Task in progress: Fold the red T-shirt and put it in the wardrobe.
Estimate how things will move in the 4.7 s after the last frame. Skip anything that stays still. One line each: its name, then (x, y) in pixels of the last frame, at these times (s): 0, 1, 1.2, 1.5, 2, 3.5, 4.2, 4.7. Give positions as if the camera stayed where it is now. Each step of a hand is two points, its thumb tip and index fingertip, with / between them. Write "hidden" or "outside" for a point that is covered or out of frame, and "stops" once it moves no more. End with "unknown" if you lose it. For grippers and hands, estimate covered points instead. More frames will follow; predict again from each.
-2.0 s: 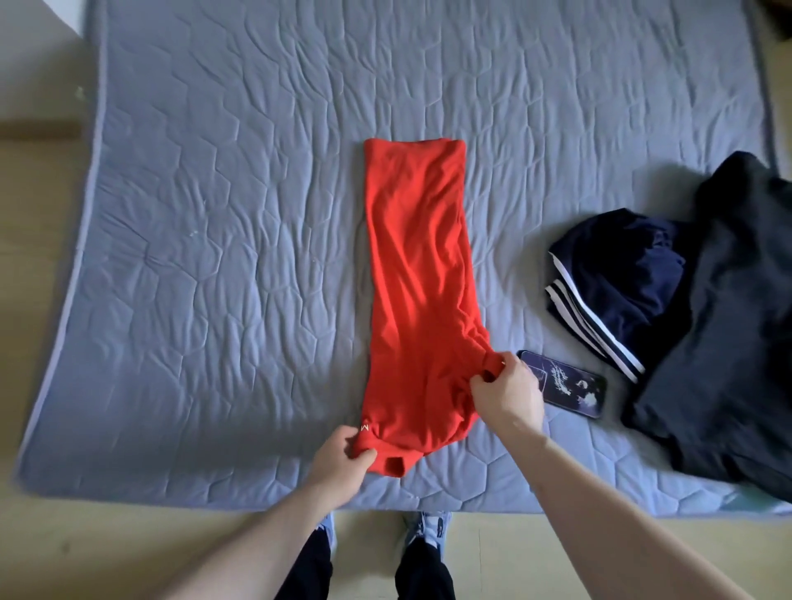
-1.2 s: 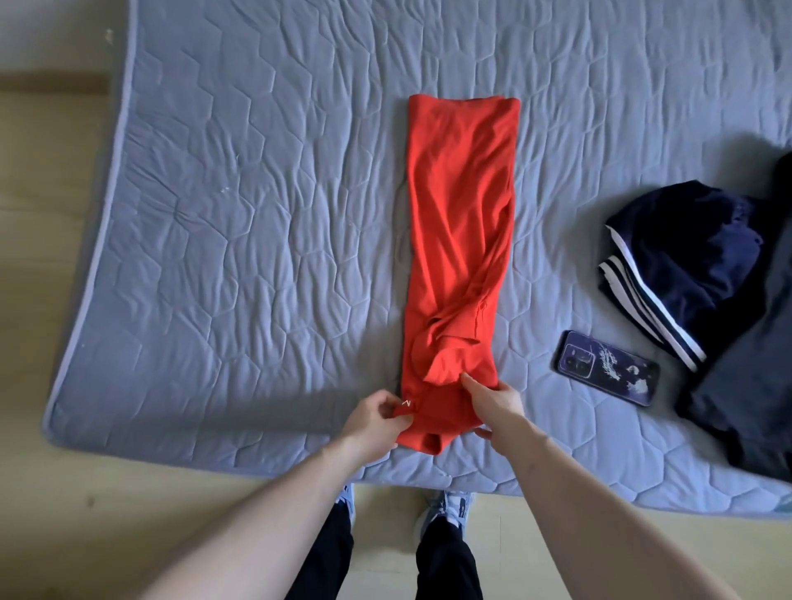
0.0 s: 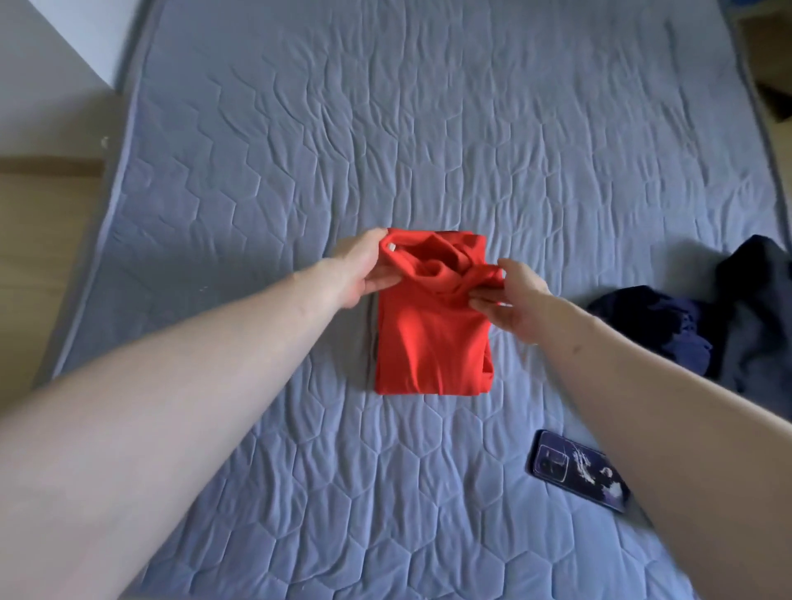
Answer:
red T-shirt: (433, 322) (432, 360) (427, 424) (427, 433) (433, 442) hidden hidden hidden
left hand: (387, 233)/(399, 241) (400, 423)/(390, 429) (392, 502)/(380, 511) (367, 542)/(362, 531) (441, 395)/(436, 324) unknown
right hand: (496, 264)/(485, 278) (453, 426)/(460, 426) (451, 503)/(461, 505) (466, 530)/(490, 529) (455, 507)/(461, 512) unknown

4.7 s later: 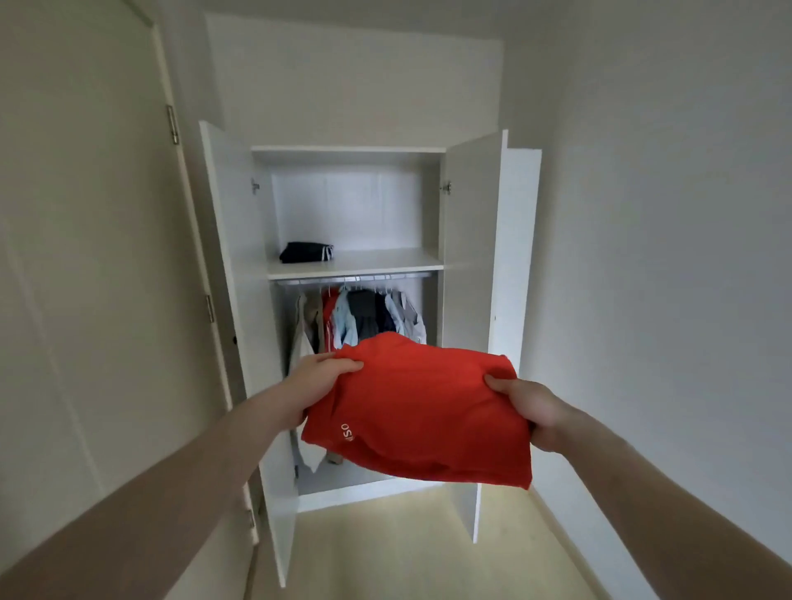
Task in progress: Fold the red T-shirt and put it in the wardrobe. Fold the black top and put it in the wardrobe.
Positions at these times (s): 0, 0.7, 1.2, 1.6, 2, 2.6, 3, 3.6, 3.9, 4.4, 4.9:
red T-shirt: (423, 411) (370, 264) (373, 242) (371, 235) (364, 238) (358, 238) (357, 237) (351, 228) hidden hidden hidden
left hand: (364, 363)/(359, 362) (336, 243)/(335, 245) (348, 229)/(345, 231) (348, 223)/(347, 227) (347, 229)/(346, 234) (357, 254)/(357, 249) (356, 252)/(355, 247) (398, 249)/(404, 240) (459, 260)/(469, 252) (597, 383)/(630, 377) outside
right hand: (482, 380)/(480, 389) (403, 250)/(405, 256) (397, 234)/(399, 239) (390, 226)/(392, 231) (384, 235)/(390, 235) (365, 249)/(372, 246) (363, 245)/(372, 243) (414, 245)/(422, 238) (482, 269)/(494, 260) (609, 419)/(652, 416) unknown

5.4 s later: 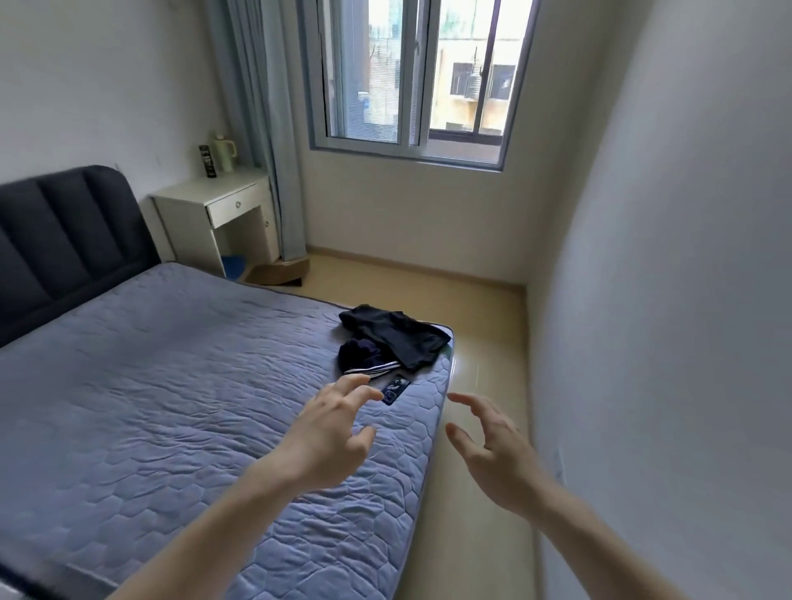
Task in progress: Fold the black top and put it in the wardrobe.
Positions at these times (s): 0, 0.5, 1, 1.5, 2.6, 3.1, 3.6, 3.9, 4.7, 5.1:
black top with teddy-bear print: (398, 334) (398, 334) (398, 334) (398, 334) (384, 315) (383, 317) (358, 359) (357, 361) (335, 327) (364, 319)
left hand: (376, 422)/(383, 390) (393, 355)/(391, 341) (392, 310)/(390, 305) (385, 327)/(382, 327) (388, 355)/(386, 352) (394, 299)/(383, 302) (339, 302)/(329, 322) (333, 310)/(310, 325) (332, 238)/(329, 256) (369, 252)/(365, 257)
right hand: (448, 422)/(445, 393) (450, 332)/(445, 320) (440, 297)/(436, 293) (421, 311)/(416, 313) (402, 309)/(398, 308) (375, 257)/(369, 254) (369, 273)/(366, 270) (376, 294)/(380, 297) (387, 293)/(393, 297) (368, 280)/(360, 274)

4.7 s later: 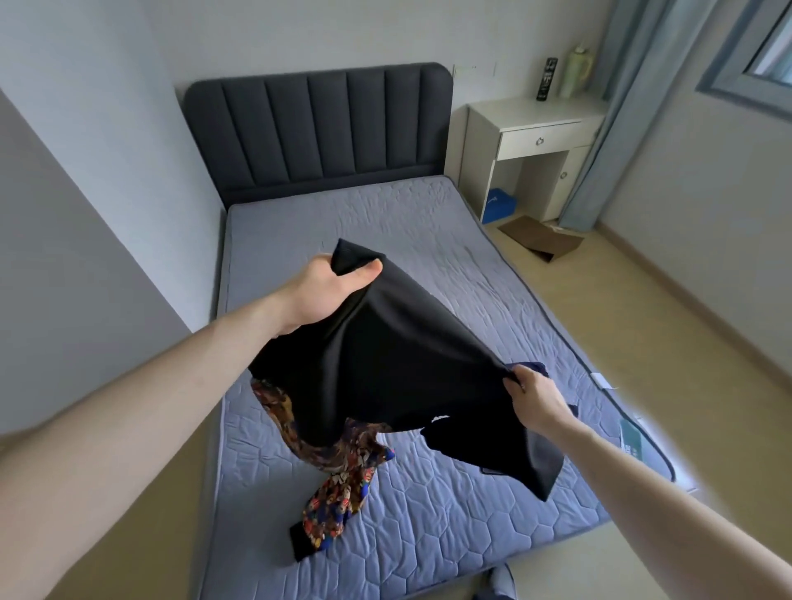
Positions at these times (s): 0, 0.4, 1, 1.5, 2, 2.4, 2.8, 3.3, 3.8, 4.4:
black top with teddy-bear print: (396, 365) (401, 395) (399, 407) (381, 367) (327, 145) (332, 207) (358, 390) (368, 463) (370, 468) (373, 457)
left hand: (381, 264)/(377, 286) (429, 324)/(429, 324) (346, 383)/(339, 386) (276, 321)/(250, 311) outside (238, 184)/(188, 185) (286, 446)/(284, 447) (323, 579)/(312, 590) (318, 469)/(318, 468) (307, 424)/(298, 409)
right hand: (508, 379)/(513, 392) (415, 359)/(421, 338) (454, 375)/(460, 362) (452, 240)/(448, 247) (481, 16)/(476, 34) (470, 161)/(466, 172) (460, 401)/(456, 406) (462, 534)/(450, 538) (431, 444)/(438, 429) (427, 383)/(449, 368)

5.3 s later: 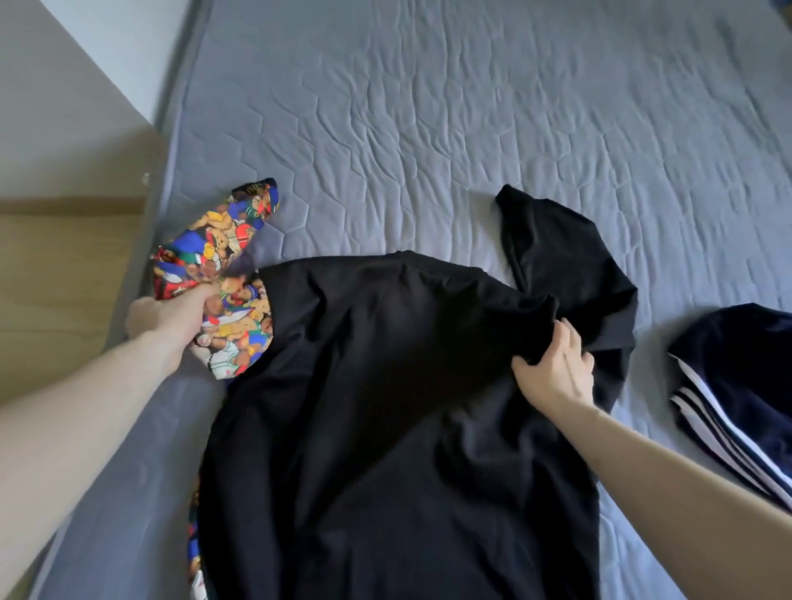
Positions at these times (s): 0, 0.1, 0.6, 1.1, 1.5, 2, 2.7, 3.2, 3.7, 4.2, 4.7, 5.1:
black top with teddy-bear print: (408, 433) (398, 433) (356, 441) (331, 463) (496, 517) (499, 490) (469, 491) (461, 484) (470, 481) (486, 494) (478, 424) (492, 417)
left hand: (216, 286)/(194, 306) (170, 260)/(159, 295) (126, 325)/(116, 328) (218, 221)/(232, 247) (540, 196)/(538, 217) (496, 410)/(487, 376) outside outside (443, 532)/(451, 507) (480, 458)/(475, 428) (553, 427)/(542, 406) (566, 406)/(569, 402)
right hand: (516, 359)/(549, 331) (504, 351)/(515, 339) (439, 369)/(474, 320) (426, 417)/(450, 366) (572, 458)/(590, 421) (620, 537)/(625, 507) outside outside (537, 594)/(539, 599) (595, 507)/(602, 479) (607, 328)/(627, 311) (644, 274)/(629, 251)

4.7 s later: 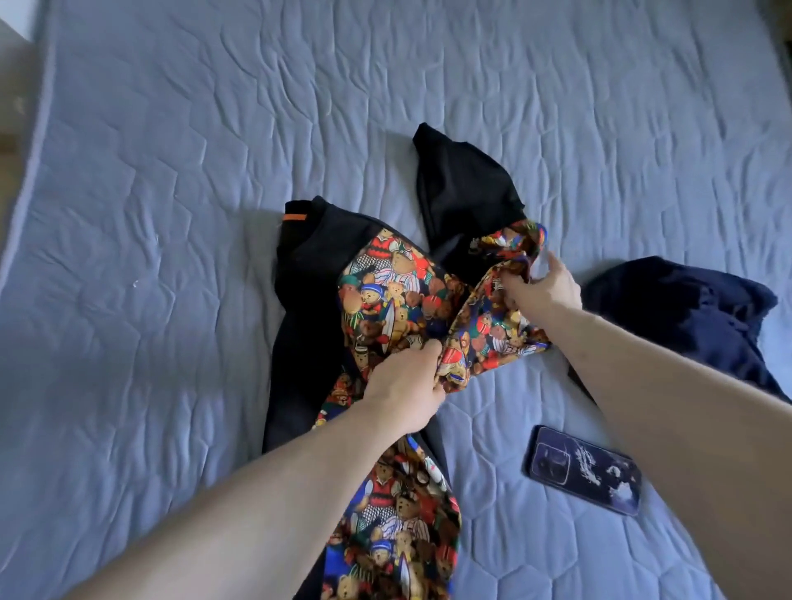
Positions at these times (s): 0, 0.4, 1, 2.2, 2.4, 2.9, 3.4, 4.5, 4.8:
black top with teddy-bear print: (371, 371) (368, 360) (366, 384) (352, 369) (350, 357) (359, 362) (352, 350) (333, 440) (344, 430)
left hand: (441, 374)/(433, 353) (448, 351)/(445, 346) (305, 313)/(252, 285) (311, 272)/(282, 275) (313, 272)/(284, 272) (328, 291)/(250, 260) (330, 294)/(251, 259) (268, 431)/(244, 419) outside
right hand: (505, 275)/(533, 259) (529, 214)/(519, 190) (440, 272)/(454, 223) (434, 204)/(433, 180) (463, 174)/(445, 157) (512, 212)/(522, 213) (460, 165)/(455, 149) (401, 425)/(425, 375) outside/(436, 586)

